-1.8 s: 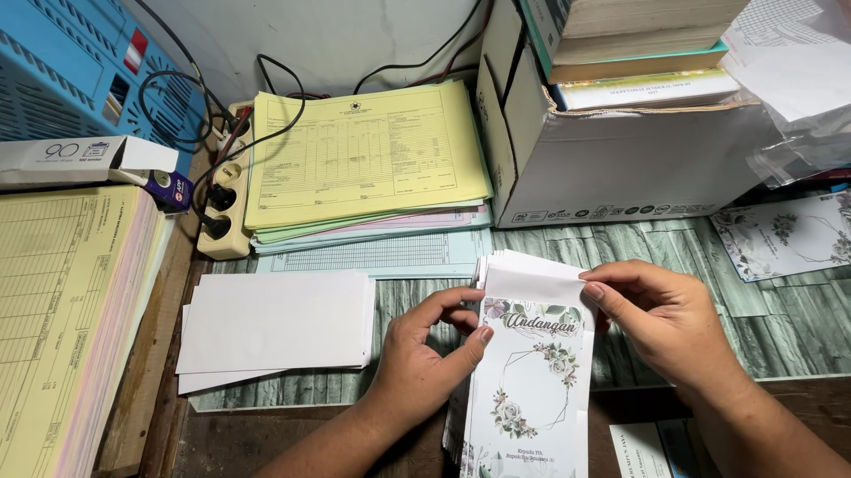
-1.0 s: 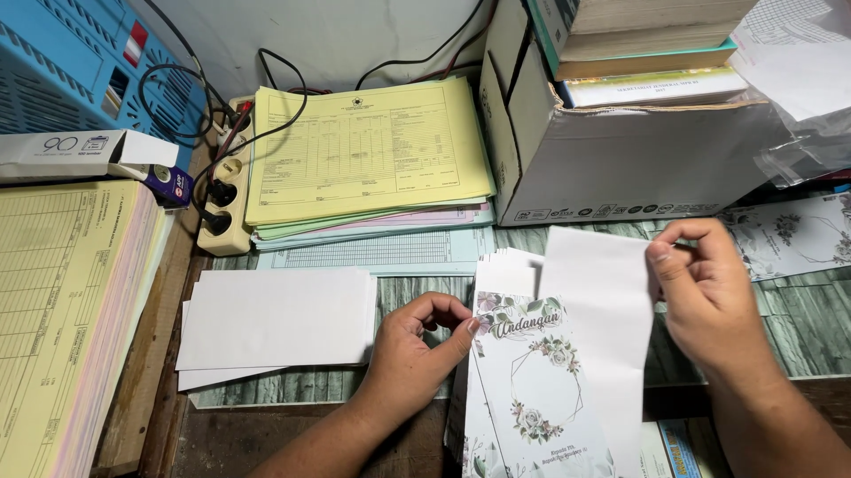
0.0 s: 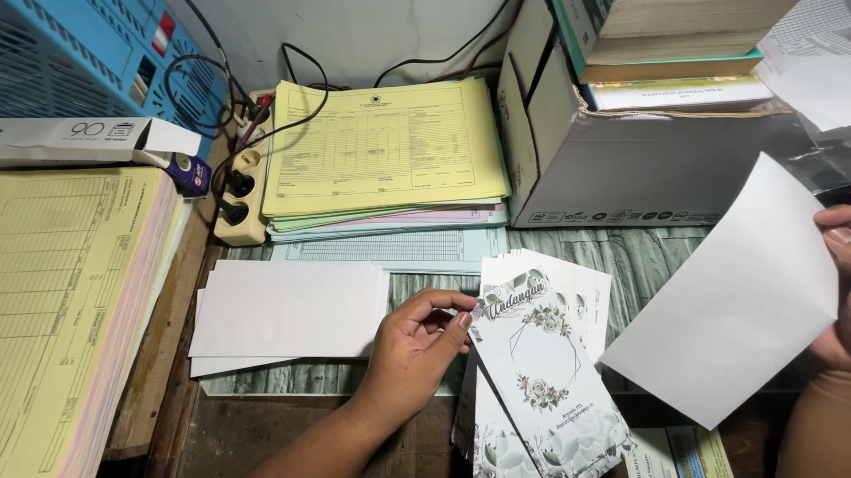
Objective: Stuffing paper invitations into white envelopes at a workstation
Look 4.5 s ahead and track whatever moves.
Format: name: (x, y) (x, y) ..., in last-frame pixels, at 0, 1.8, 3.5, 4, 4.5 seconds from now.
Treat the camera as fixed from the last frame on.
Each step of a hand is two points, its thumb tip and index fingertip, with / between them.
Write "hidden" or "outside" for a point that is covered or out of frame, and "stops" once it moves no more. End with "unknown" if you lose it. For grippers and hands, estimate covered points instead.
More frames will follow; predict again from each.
floral invitation card: (548, 374) (641, 419) stops
white envelope: (725, 295) (287, 335) stops
left hand: (467, 319)/(475, 309) (303, 305)/(286, 297) (305, 305)/(289, 289) (306, 304)/(288, 290) (312, 310)/(290, 283)
right hand: (832, 235)/(824, 224) (757, 68)/(839, 33) unknown

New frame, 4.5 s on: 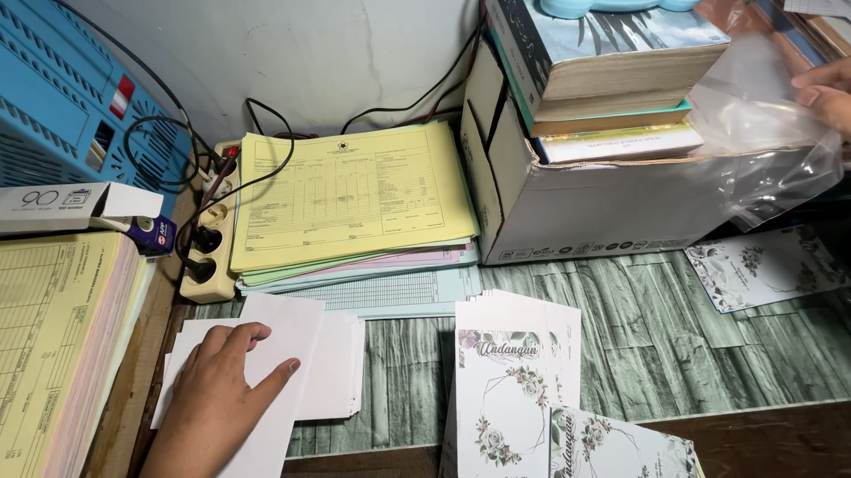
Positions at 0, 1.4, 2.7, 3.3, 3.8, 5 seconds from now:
floral invitation card: (505, 405) (505, 405) (505, 405) (498, 430) (487, 463) (528, 398)
white envelope: (505, 317) (505, 317) (505, 317) (512, 323) (528, 357) (199, 331)
left hand: (290, 365)/(266, 338) (301, 362)/(286, 322) (478, 443)/(457, 373) (458, 440)/(444, 382) (430, 393)/(434, 389) (167, 356)/(125, 318)

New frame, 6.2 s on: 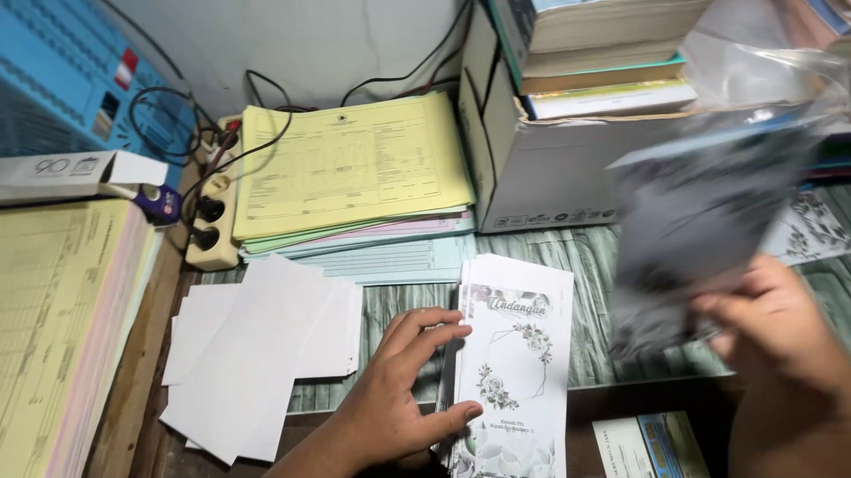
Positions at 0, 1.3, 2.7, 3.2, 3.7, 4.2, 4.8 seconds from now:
floral invitation card: (705, 232) (723, 233) stops
floral invitation card: (512, 381) (512, 376) (485, 399) (481, 400) (470, 394) (317, 377) (314, 398)
white envelope: (524, 276) (515, 270) (479, 295) (465, 298) (518, 282) (473, 289) (477, 348)
left hand: (479, 409)/(471, 330) (478, 396)/(471, 316) (436, 355)/(433, 330) (437, 355)/(436, 325) (422, 352)/(403, 299) (304, 345)/(293, 301) (301, 313)/(330, 291)
right hand: (703, 302)/(699, 276) (539, 318)/(537, 276) (558, 312)/(529, 303) (544, 323)/(528, 298) (553, 292)/(575, 215) (559, 288)/(567, 231) (558, 288)/(557, 282)

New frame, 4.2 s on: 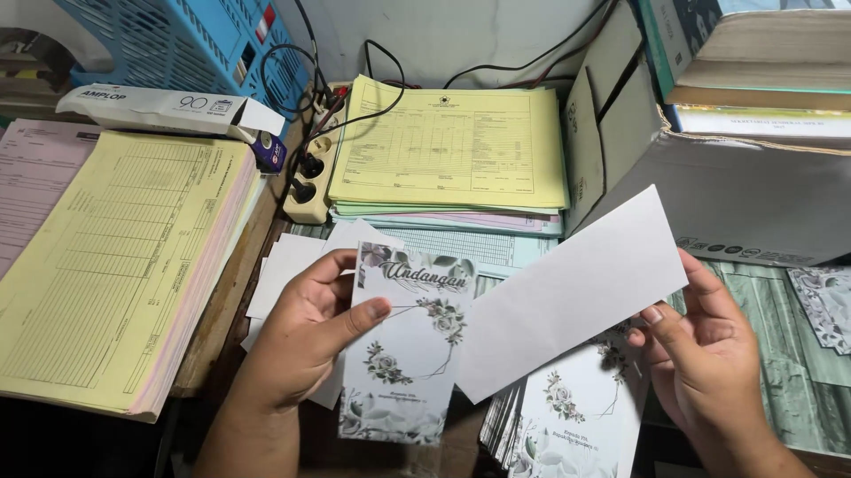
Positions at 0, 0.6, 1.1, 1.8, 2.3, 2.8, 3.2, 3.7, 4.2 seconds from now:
floral invitation card: (403, 345) (395, 364) (533, 403) (554, 372) (825, 307) outside stops
white envelope: (572, 295) (569, 355) (580, 308) (331, 315) (354, 300) stops
floral invitation card: (574, 414) (574, 414) (574, 414) (574, 414) (574, 414) (574, 414) (640, 375) (643, 379) (591, 403)
white envelope: hidden hidden hidden hidden (642, 293) (642, 293) (651, 295) (624, 317) (635, 341)
left hand: (393, 312)/(387, 269) (396, 282)/(418, 267) (532, 332)/(533, 344) (387, 308)/(331, 243) (469, 369)/(445, 268) (575, 423)/(554, 325) (566, 406)/(549, 320) (550, 367)/(548, 313) (531, 349)/(532, 335)
right hand: (653, 314)/(672, 257) (649, 314)/(650, 308) (593, 370)/(584, 364) (638, 328)/(637, 327) outside outside (684, 327)/(695, 342) (679, 335)/(680, 333) (692, 300)/(690, 303)

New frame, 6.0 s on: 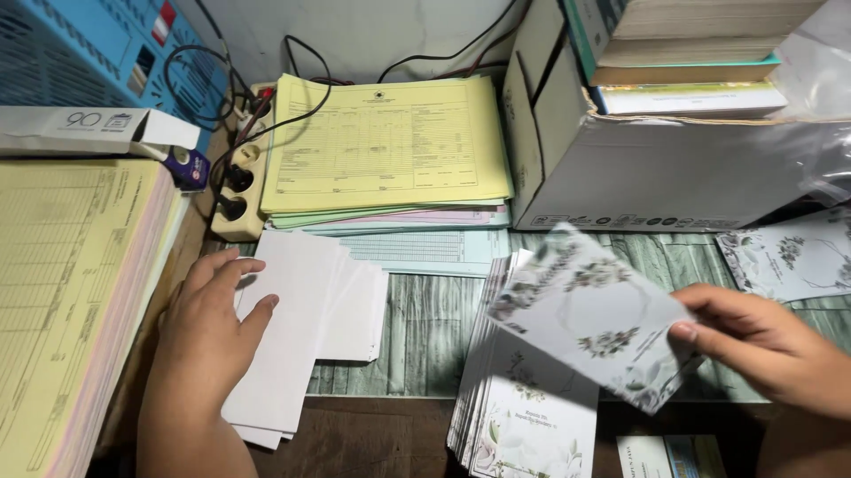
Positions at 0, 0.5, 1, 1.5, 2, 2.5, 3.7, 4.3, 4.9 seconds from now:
floral invitation card: (598, 316) (753, 299) (840, 289) (832, 268) (817, 266) stops
floral invitation card: (539, 405) (539, 405) (539, 405) (539, 405) (539, 405) (539, 405) (550, 377) (553, 364) (529, 305)
white envelope: hidden (569, 269) (569, 269) (569, 269) (569, 269) (569, 269) (574, 270) (596, 354) (558, 359)
left hand: (270, 302)/(263, 272) (372, 313)/(372, 282) (374, 315)/(377, 284) (378, 317)/(377, 284) (395, 328)/(394, 294) outside/(536, 377) outside/(526, 347) outside/(517, 329) (473, 411)/(504, 331)

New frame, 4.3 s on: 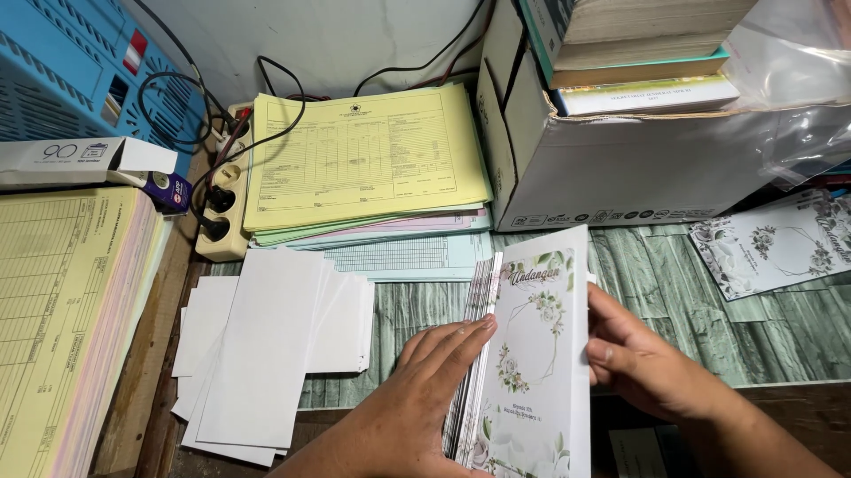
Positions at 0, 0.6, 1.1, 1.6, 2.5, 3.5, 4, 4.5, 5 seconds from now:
floral invitation card: (532, 358) (503, 301) (494, 304) (493, 317) (538, 288) (538, 288) (547, 360) (546, 357) (650, 312)
white envelope: (577, 345) (544, 354) (563, 357) (661, 330) (520, 406) (251, 358) stops
left hand: outside/(496, 326) (457, 410)/(482, 329) (430, 381)/(462, 331) (456, 379)/(474, 352) (449, 386)/(475, 382) (472, 462)/(499, 370) outside/(539, 428) outside/(529, 392) outside/(507, 377)
right hand: (593, 345)/(567, 279) (574, 338)/(561, 315) (587, 328)/(574, 309) (662, 320)/(637, 284) (578, 383)/(568, 353) (598, 319)/(577, 287) (580, 294)/(576, 267) (595, 299)/(602, 271) (723, 259)/(724, 238)

